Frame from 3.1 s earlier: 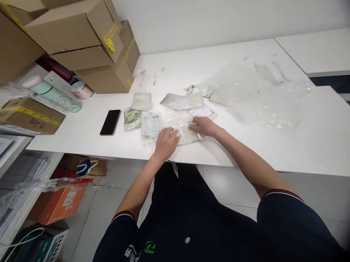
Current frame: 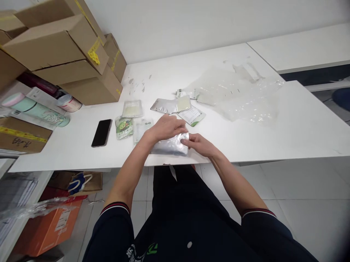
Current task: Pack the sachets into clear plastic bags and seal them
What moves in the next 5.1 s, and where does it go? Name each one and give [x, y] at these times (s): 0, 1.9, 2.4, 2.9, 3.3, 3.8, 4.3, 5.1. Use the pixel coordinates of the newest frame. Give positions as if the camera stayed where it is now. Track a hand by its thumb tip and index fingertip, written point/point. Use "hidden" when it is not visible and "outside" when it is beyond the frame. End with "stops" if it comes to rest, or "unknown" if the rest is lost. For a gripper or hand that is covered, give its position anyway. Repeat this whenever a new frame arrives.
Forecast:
silver foil sachet: [171, 143] [156, 139] stops
silver foil sachet: [164, 106] hidden [155, 99] [179, 146] [178, 146] [183, 150] [189, 153] [170, 141]
clear plastic bag: [172, 143] [160, 140] stops
clear plastic bag: hidden [176, 126] [180, 140] [191, 147] [184, 153] [185, 147] [190, 147] [177, 135]
left hand: [188, 130]/[180, 133] [151, 107]/[152, 110] [146, 127]/[149, 117] [164, 155]/[171, 149] [159, 164]/[158, 151] [171, 167]/[178, 160] [177, 168]/[183, 164] [160, 139]/[161, 140]
right hand: [181, 140]/[185, 147] [213, 138]/[204, 136] [218, 142]/[212, 141] [211, 130]/[206, 121] [189, 142]/[192, 141] [192, 149]/[192, 142] [198, 149]/[195, 142] [185, 142]/[180, 137]

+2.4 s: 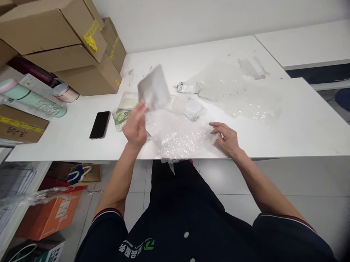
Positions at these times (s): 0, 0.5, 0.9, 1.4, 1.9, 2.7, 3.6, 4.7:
silver foil sachet: [154, 90] [179, 139] [179, 138] [184, 144] [189, 146] [172, 133] [167, 133] [158, 139]
clear plastic bag: [179, 134] [190, 141] [182, 147] [184, 141] [189, 142] [176, 129] [166, 131] [163, 119]
left hand: [145, 118]/[148, 109] [163, 148]/[170, 143] [157, 157]/[156, 144] [169, 161]/[176, 154] [175, 162]/[181, 158] [159, 132]/[160, 134] [162, 127]/[161, 125] [153, 106]/[156, 114]
right hand: [218, 137]/[211, 136] [211, 125]/[207, 115] [188, 136]/[191, 136] [191, 143]/[191, 137] [197, 144]/[194, 136] [185, 136]/[179, 131] [177, 119]/[168, 118] [167, 126]/[155, 127]

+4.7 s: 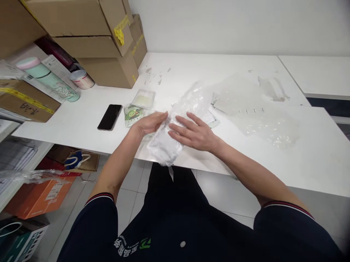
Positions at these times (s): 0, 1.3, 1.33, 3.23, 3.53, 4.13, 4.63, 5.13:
silver foil sachet: [167, 142] [180, 103] [176, 102] hidden [149, 88] [164, 100] stops
clear plastic bag: [178, 124] [184, 103] [180, 101] hidden [149, 88] [164, 100] stops
clear plastic bag: hidden hidden hidden [310, 75] [268, 100] [214, 132] stops
left hand: [171, 109]/[170, 117] [164, 107]/[167, 109] [169, 108]/[172, 110] unknown
right hand: [180, 132]/[168, 130] [195, 104]/[194, 104] [193, 101]/[193, 102] outside/[348, 55] [264, 107]/[252, 104] [212, 152]/[204, 152] [220, 155]/[219, 153] [221, 151]/[213, 144]

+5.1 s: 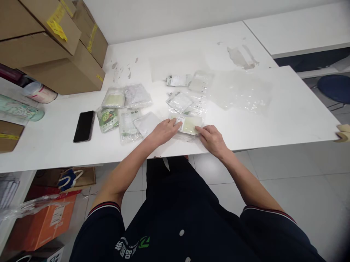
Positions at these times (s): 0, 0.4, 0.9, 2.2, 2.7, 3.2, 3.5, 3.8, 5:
pale green labelled sachet: [186, 124] [189, 129] [189, 132] [197, 125] [197, 119] [196, 119] [198, 121] [202, 125] [203, 124]
clear plastic bag: [191, 114] [193, 117] [194, 118] [195, 116] [197, 117] [196, 117] [198, 119] [201, 123] [206, 122]
left hand: [174, 129]/[181, 124] [176, 133]/[183, 128] [177, 134]/[183, 130] [181, 128]/[190, 123] [182, 114]/[189, 108] [182, 110]/[184, 109] [182, 110]/[184, 113] [189, 112]/[186, 115] [179, 123]/[182, 124]
right hand: [202, 133]/[194, 129] [201, 138]/[196, 133] [203, 139]/[194, 135] [208, 132]/[202, 123] [209, 115]/[211, 120] [204, 113]/[212, 110] [205, 113]/[210, 115] [213, 112]/[211, 112] [223, 118]/[221, 120]

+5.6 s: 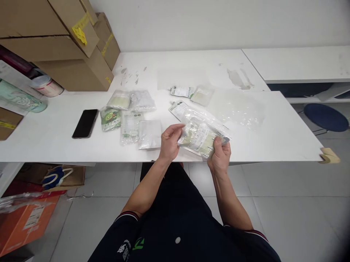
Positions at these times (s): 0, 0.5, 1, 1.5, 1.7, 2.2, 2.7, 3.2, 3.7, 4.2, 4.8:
white and green sachet: [180, 111] [180, 111] [180, 111] [180, 111] [180, 111] [180, 111] [182, 107] [166, 92] [200, 130] [191, 135] [190, 137]
clear plastic bag: [201, 134] [204, 137] [202, 139] [195, 137] [200, 138] [197, 145] stops
clear plastic bag: [238, 108] [238, 108] [238, 108] [238, 108] [238, 108] [231, 121] [213, 113] [193, 118] [192, 116] [188, 121] [189, 120]
left hand: [183, 127]/[182, 124] [186, 133]/[187, 127] [189, 137]/[187, 140] [182, 138]/[185, 130] [187, 139]/[184, 130] [191, 124]/[188, 121] [181, 119]/[182, 117] [156, 99]/[160, 101] [182, 130]/[191, 128] [183, 154]/[182, 149] [180, 149]/[181, 151]
right hand: [219, 137]/[215, 134] [221, 140]/[219, 139] [212, 135]/[213, 140] [201, 134]/[197, 133] [219, 127]/[216, 122] [254, 105]/[250, 105] [229, 96]/[228, 105] [191, 125]/[187, 124] [208, 127]/[197, 117] [203, 137]/[193, 129] [195, 148]/[189, 136]

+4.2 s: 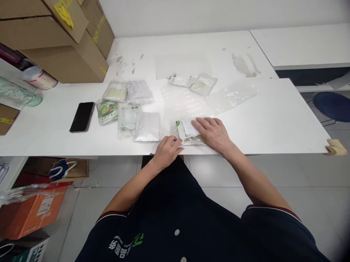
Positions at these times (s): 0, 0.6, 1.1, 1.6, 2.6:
white and green sachet: [189, 128] [188, 131] [188, 130] [186, 127] [181, 110]
clear plastic bag: [187, 113] [188, 112] [189, 111] [187, 108] [177, 100]
left hand: [182, 147]/[181, 143] [178, 143]/[179, 144] [180, 143]/[181, 145] [179, 135]/[181, 138] [170, 120]/[175, 113]
right hand: [202, 129]/[192, 122] [194, 141]/[188, 129] [196, 136]/[187, 132] [196, 135]/[191, 125] [185, 119]/[181, 111]

